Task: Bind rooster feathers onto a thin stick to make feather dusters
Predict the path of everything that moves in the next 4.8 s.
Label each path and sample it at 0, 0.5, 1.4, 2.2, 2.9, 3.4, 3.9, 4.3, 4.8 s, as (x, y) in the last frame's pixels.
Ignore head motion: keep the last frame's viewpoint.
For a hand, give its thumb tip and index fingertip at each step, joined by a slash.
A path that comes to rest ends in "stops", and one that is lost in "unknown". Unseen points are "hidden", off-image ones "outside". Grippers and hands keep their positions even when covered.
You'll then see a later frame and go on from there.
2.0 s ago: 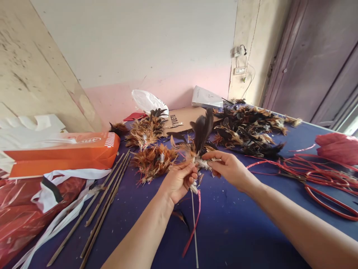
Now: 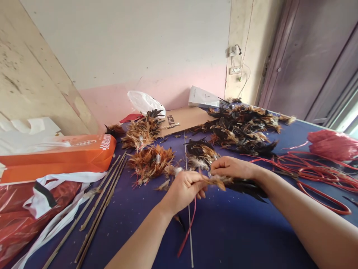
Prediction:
small black and brown feather bundle: (232, 185) (201, 145) (194, 149) (198, 145) (199, 151) (196, 148) (204, 150) (209, 148) (203, 156)
short thin red string: hidden hidden hidden hidden (194, 157) hidden hidden hidden (205, 177)
left hand: (209, 182)/(214, 187) (196, 167)/(197, 168) (192, 170)/(196, 168) (194, 170)/(195, 170) (191, 170)/(190, 169) (190, 170)/(191, 168) (202, 175)/(204, 176) (200, 173)/(201, 179) (200, 174)/(200, 182)
right hand: (213, 174)/(220, 181) (198, 172)/(203, 182) (202, 161)/(203, 165) (197, 169)/(197, 174) (207, 158)/(214, 162) (225, 150)/(229, 154) (201, 173)/(201, 171) (202, 171)/(198, 171) (206, 155)/(207, 158)

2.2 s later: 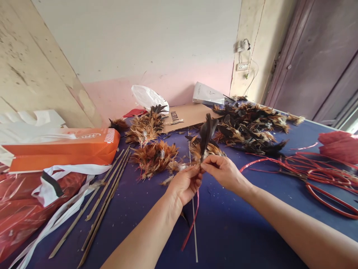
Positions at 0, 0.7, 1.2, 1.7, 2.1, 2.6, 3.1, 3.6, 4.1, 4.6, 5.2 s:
small black and brown feather bundle: (204, 142) (205, 148) (201, 144) (211, 147) (216, 145) (210, 153) (194, 145) (206, 147) (203, 150) (239, 175) (209, 148)
short thin red string: hidden (200, 153) hidden hidden hidden (211, 174) hidden hidden hidden (226, 185) hidden
left hand: (200, 167)/(201, 167) (196, 167)/(195, 166) (195, 166)/(196, 164) (208, 172)/(210, 173) (206, 170)/(207, 176) (205, 171)/(206, 179) (195, 164)/(198, 164) (206, 171)/(208, 173) (199, 168)/(201, 175) (215, 180)/(217, 188) (198, 164)/(199, 166)
right hand: (203, 166)/(203, 171) (214, 156)/(221, 160) (234, 147)/(238, 152) (207, 170)/(207, 168) (208, 168)/(204, 168) (213, 152)/(213, 156) (217, 149)/(217, 153) (210, 156)/(209, 159) (211, 175)/(209, 179) (219, 169)/(219, 172) (203, 176)/(199, 182)

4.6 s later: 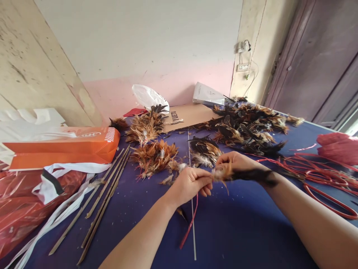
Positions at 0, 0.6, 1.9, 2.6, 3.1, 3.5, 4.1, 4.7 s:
small black and brown feather bundle: (238, 175) (208, 147) (203, 140) (212, 142) (209, 147) (204, 150) (210, 152) (209, 153)
short thin red string: (224, 185) hidden (196, 163) hidden hidden hidden hidden hidden
left hand: (214, 179)/(215, 187) (198, 163)/(198, 166) (197, 162)/(197, 162) (203, 165)/(202, 166) (203, 169)/(203, 170) (200, 171)/(200, 168) (204, 173)/(202, 170) (209, 171)/(207, 171)
right hand: (218, 168)/(218, 172) (202, 175)/(198, 182) (204, 169)/(208, 174) (204, 162)/(206, 166) (206, 163)/(208, 168) (205, 176)/(201, 173) (203, 173)/(200, 174) (204, 164)/(209, 168)

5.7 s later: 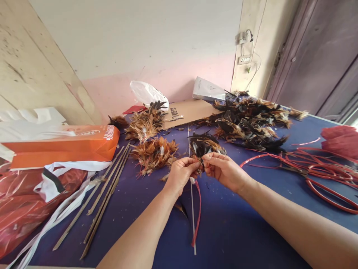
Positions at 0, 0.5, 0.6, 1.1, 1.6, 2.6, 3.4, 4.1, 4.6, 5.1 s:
left hand: (201, 163)/(200, 166) (202, 163)/(201, 165) (205, 165)/(203, 166) (208, 172)/(208, 172) (208, 172)/(205, 173) (206, 173)/(202, 171) (201, 173)/(208, 171) (201, 173)/(211, 169) (201, 172)/(207, 165) (202, 173)/(207, 165)
right hand: (206, 158)/(206, 160) (205, 158)/(204, 159) (205, 158)/(204, 160) (205, 156)/(209, 164) (208, 162)/(204, 160) (209, 167)/(206, 170) (208, 172)/(200, 171) (208, 174)/(204, 176) stops

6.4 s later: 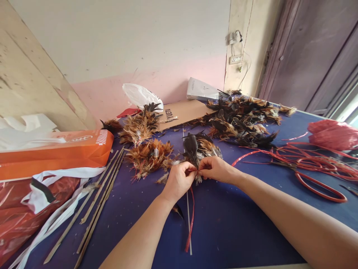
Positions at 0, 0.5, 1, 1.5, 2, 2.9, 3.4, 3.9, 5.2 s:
small black and brown feather bundle: (192, 152) (193, 152) (194, 153) (194, 154) (195, 154) (192, 155) (192, 155) (192, 157) (170, 145)
left hand: (195, 172)/(198, 171) (194, 171)/(197, 170) (194, 170)/(196, 169) (190, 168)/(192, 171) (193, 166)/(193, 169) (189, 161)/(187, 165) (194, 173)/(189, 182) (193, 164)/(194, 168) (181, 157)/(178, 158)
right hand: (201, 173)/(201, 174) (201, 173)/(199, 172) (200, 171)/(198, 172) (207, 171)/(205, 170) (200, 167)/(203, 171) (200, 170)/(206, 177) (200, 170)/(207, 177) (200, 170)/(204, 177) (197, 167)/(196, 172)

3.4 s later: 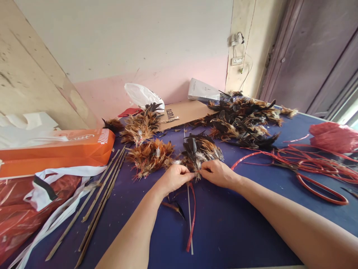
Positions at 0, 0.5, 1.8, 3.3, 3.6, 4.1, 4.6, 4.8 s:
small black and brown feather bundle: (194, 155) (194, 157) (173, 145) (149, 146) stops
loose bunch of brown and black feathers: (209, 149) (209, 149) (209, 149) (201, 145) stops
left hand: (196, 174)/(191, 182) (195, 164)/(195, 168) (182, 157)/(180, 158) (202, 176)/(207, 178) (202, 175)/(206, 176) (202, 158)/(203, 159) (197, 162)/(199, 160) (198, 160)/(200, 160)
right hand: (202, 170)/(208, 178) (201, 171)/(205, 177) (199, 168)/(198, 172) (204, 161)/(207, 161) (210, 157)/(210, 160) (210, 156)/(209, 159) (211, 152)/(214, 157) (211, 151)/(213, 155)

